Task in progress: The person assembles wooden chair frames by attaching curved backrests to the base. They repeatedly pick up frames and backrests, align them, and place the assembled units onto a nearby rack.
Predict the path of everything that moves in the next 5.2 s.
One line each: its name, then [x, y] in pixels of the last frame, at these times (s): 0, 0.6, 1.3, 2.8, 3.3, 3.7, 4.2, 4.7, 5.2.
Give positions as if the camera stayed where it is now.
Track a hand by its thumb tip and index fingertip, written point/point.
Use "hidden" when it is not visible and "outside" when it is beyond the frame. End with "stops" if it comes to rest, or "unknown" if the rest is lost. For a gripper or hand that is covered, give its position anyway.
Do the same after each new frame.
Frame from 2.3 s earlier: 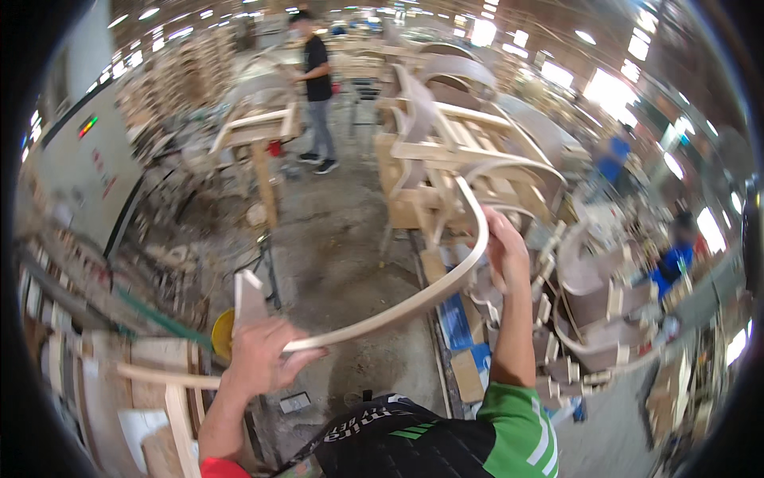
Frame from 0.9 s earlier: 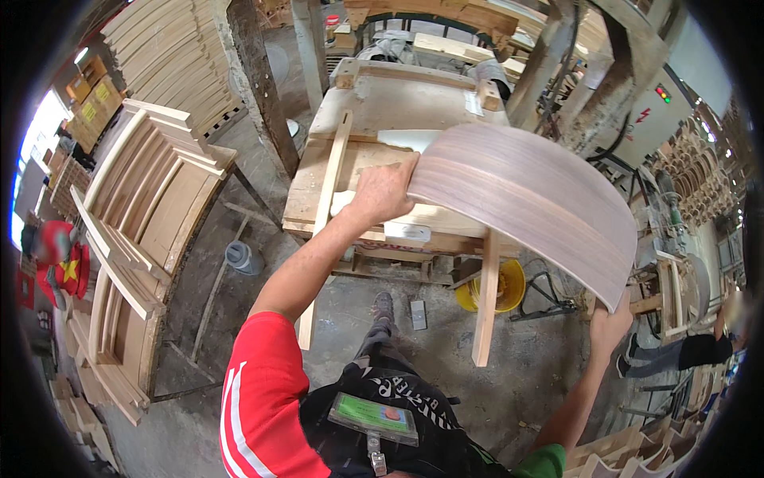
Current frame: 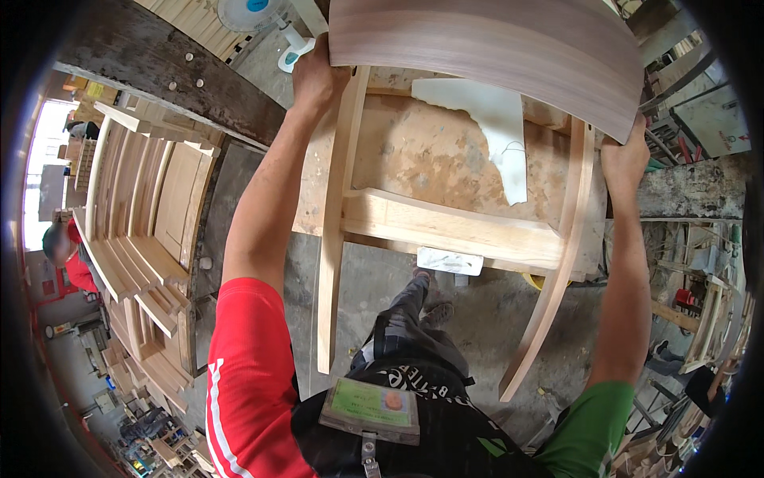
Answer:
curved wooden backrest: [489, 42] [504, 56] [510, 59] [517, 60] [484, 33] [502, 35] outside outside outside
H-shaped wooden chair frame: [451, 229] [451, 229] [451, 229] [451, 229] [455, 228] [444, 205] [478, 138] [471, 110] [474, 71]
left hand: [345, 50]/[334, 37] [343, 51]/[335, 39] [347, 53]/[335, 35] [349, 55]/[341, 42] [340, 124]/[317, 99] [305, 314]/[333, 323] [332, 280]/[347, 282] [328, 239]/[341, 244] [336, 174]/[351, 186]
right hand: [612, 122]/[629, 106] [606, 115]/[624, 102] [598, 109]/[615, 98] [421, 4]/outside [520, 287]/[550, 263] [512, 363]/[514, 362] [566, 304]/[560, 305] [565, 280]/[561, 275] [572, 231]/[568, 230]

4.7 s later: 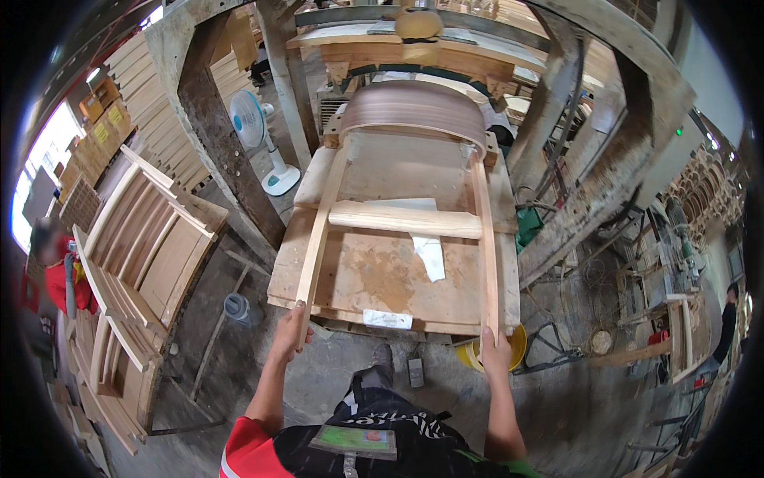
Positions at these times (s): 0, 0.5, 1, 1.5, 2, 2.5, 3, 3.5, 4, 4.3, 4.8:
curved wooden backrest: [414, 108] [409, 90] [413, 95] [414, 97] [415, 101] [413, 108] stops
H-shaped wooden chair frame: [405, 221] [407, 191] stops
left hand: [301, 302]/[309, 315] [310, 259]/[319, 274] stops
right hand: [488, 328]/[487, 330] [489, 294]/[489, 298] [492, 294]/[489, 299] [491, 294]/[489, 297] [490, 295]/[492, 298] [490, 294]/[491, 299] [490, 291]/[490, 297] [490, 294]/[491, 299] [487, 291]/[485, 301] stops

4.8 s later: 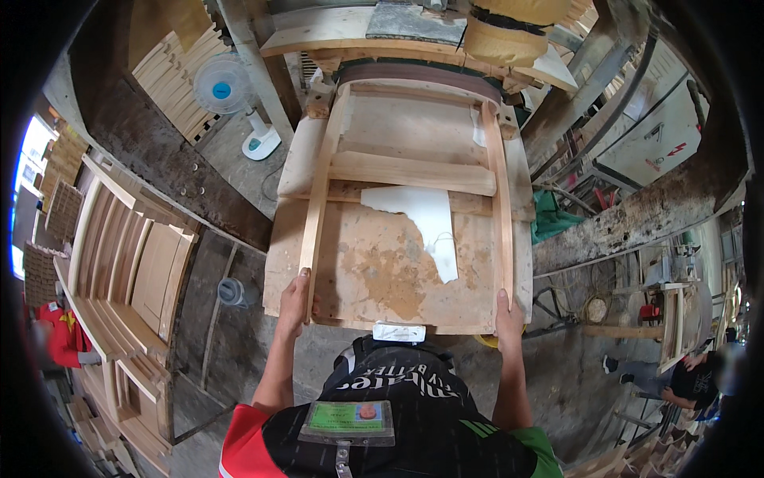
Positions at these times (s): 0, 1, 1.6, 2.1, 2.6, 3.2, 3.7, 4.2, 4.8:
curved wooden backrest: [420, 75] [442, 80] [425, 77] [407, 72] [420, 80] [424, 77] [419, 75] [412, 72] [407, 75]
H-shaped wooden chair frame: [412, 173] [413, 171] [411, 173] [407, 174] [407, 173] [408, 172] [408, 173] [405, 169] [403, 194]
left hand: [304, 271]/[314, 282] [299, 265]/[310, 280] [301, 270]/[313, 283] [298, 274]/[309, 288] [296, 272]/[308, 287] [297, 268]/[308, 283] [299, 265]/[312, 281] [295, 265]/[305, 282] [286, 296]/[298, 309]
right hand: [502, 291]/[496, 299] [495, 289]/[486, 293] [500, 291]/[491, 296] [496, 291]/[488, 298] [496, 290]/[486, 298] [496, 289]/[487, 296] [498, 289]/[489, 296] [501, 290]/[489, 298] [509, 322]/[497, 326]

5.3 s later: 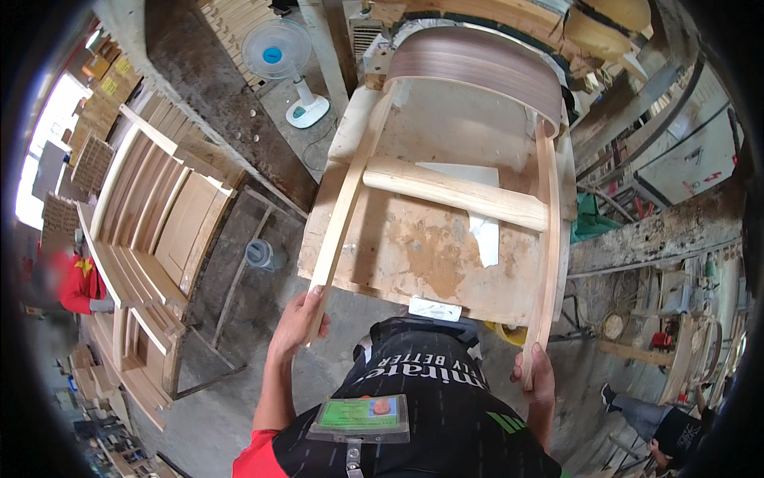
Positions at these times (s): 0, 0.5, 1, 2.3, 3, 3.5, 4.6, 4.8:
curved wooden backrest: [477, 62] [479, 125] [482, 133] stops
H-shaped wooden chair frame: [456, 194] [437, 265] [452, 267] stops
left hand: [317, 290]/[325, 304] [325, 358]/[324, 361] [415, 194]/[406, 185] [449, 180]/[450, 187] [525, 179]/[523, 174] [522, 182]/[524, 182] [507, 165]/[508, 163] [503, 195]/[505, 196]
right hand: [540, 347]/[525, 350] [487, 398]/[496, 395] [465, 233]/[473, 221] [463, 219]/[463, 218] [537, 272]/[556, 267] [535, 268]/[545, 264] stops

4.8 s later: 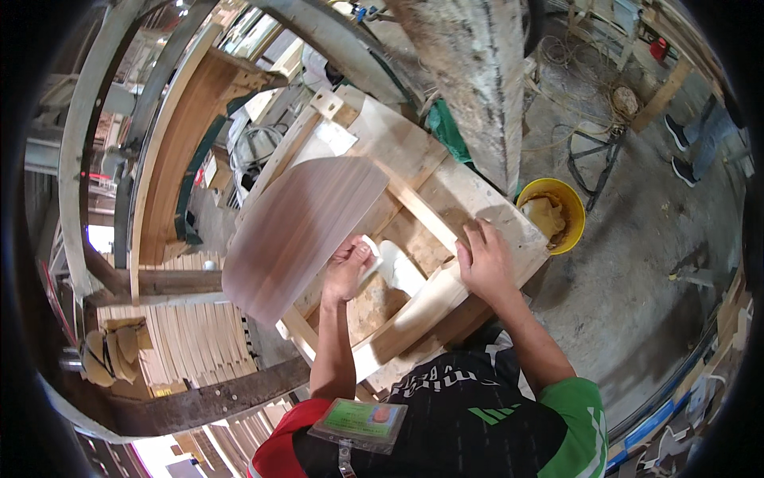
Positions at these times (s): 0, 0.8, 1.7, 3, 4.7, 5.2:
curved wooden backrest: [302, 233] [302, 233] [279, 227] [394, 303] hidden hidden
H-shaped wooden chair frame: [412, 320] [412, 320] [401, 324] [499, 410] hidden hidden
left hand: [366, 243]/[370, 239] [430, 146]/[427, 142] [320, 383]/[339, 376] [384, 440]/[378, 424] unknown
right hand: [460, 246]/[470, 227] [456, 249]/[464, 233] [513, 299]/[521, 295] [592, 421]/[605, 400] unknown

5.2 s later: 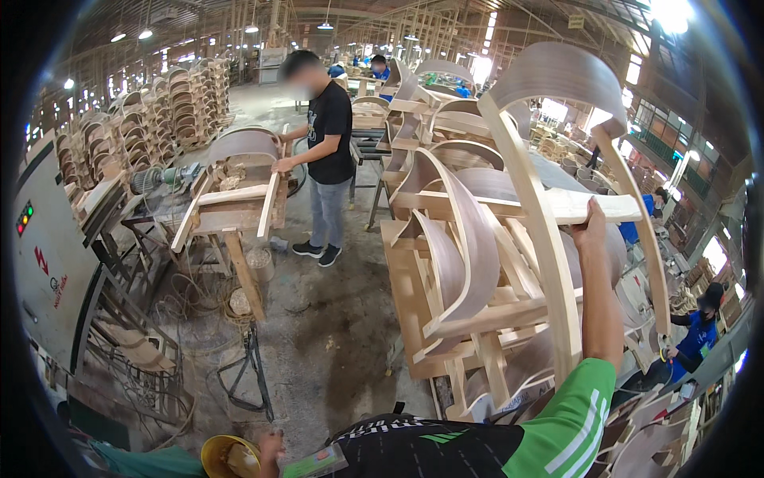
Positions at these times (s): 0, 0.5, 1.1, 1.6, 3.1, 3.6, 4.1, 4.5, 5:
curved wooden backrest: [559, 74] [509, 125] [495, 146] [492, 146] hidden hidden hidden hidden hidden
H-shaped wooden chair frame: [587, 208] [538, 218] [521, 227] [519, 222] hidden hidden hidden hidden hidden
left hand: [284, 427]/[285, 435] [296, 434]/[298, 442] [296, 432]/[297, 438] [292, 439]/[293, 443] outside unknown
right hand: [594, 194]/[589, 192] [533, 207]/[531, 210] [517, 217]/[511, 223] [514, 212]/[512, 225] outside unknown

